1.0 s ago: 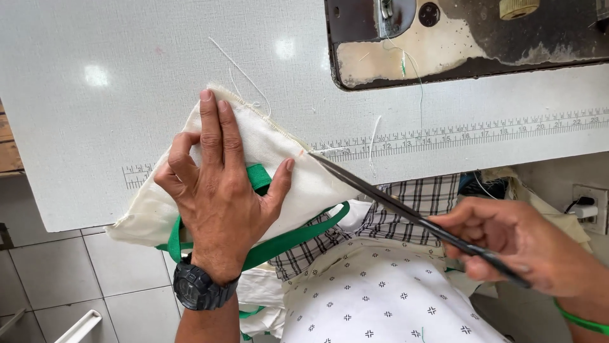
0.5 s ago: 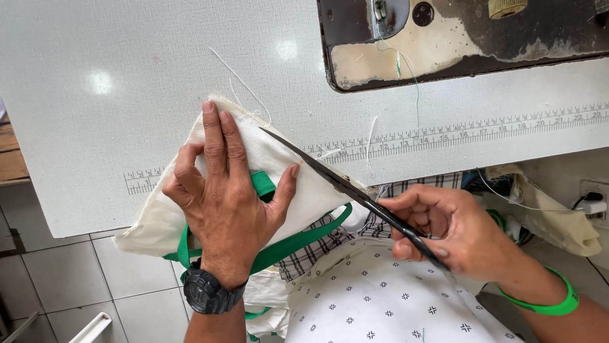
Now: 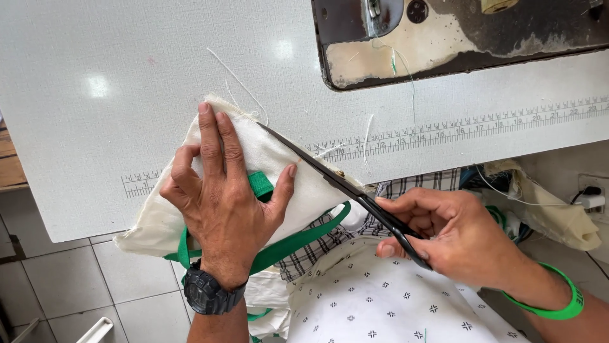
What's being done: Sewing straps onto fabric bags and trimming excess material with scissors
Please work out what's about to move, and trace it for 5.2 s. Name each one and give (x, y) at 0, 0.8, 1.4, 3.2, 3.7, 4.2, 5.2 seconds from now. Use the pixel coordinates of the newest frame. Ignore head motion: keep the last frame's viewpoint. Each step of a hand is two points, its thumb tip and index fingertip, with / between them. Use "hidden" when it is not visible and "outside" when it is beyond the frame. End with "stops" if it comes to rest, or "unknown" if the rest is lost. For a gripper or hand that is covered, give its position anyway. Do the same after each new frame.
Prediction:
black tailor's scissors: (350, 189) (328, 173) (316, 161) (488, 66) stops
cream fabric bag with green straps: (247, 191) (245, 188) (246, 184) hidden (532, 214) (515, 235) hidden
right hand: (382, 251)/(373, 209) (353, 234)/(351, 200) (339, 222)/(335, 184) (453, 331)/(440, 300) (512, 326)/(482, 274) (512, 256)/(524, 245) (433, 277)/(438, 274)

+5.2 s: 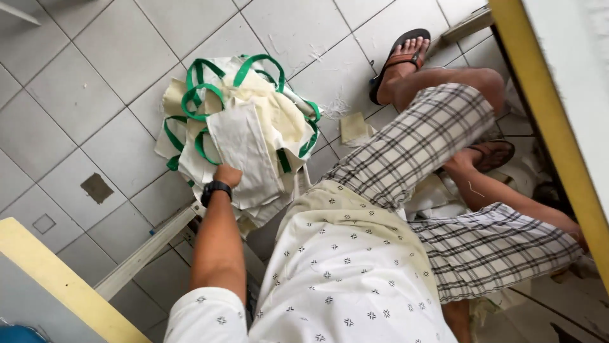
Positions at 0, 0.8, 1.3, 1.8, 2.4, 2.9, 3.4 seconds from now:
cream fabric bag with green straps: (243, 152) (247, 157) (263, 164) (112, 141) outside outside outside
left hand: (239, 165)/(235, 168) (262, 184)/(239, 183) (260, 182)/(248, 187) (158, 37)/(167, 11) outside outside outside
right hand: (402, 304)/(404, 305) (480, 312)/(483, 314) (468, 294)/(470, 297) (450, 296)/(447, 288) unknown

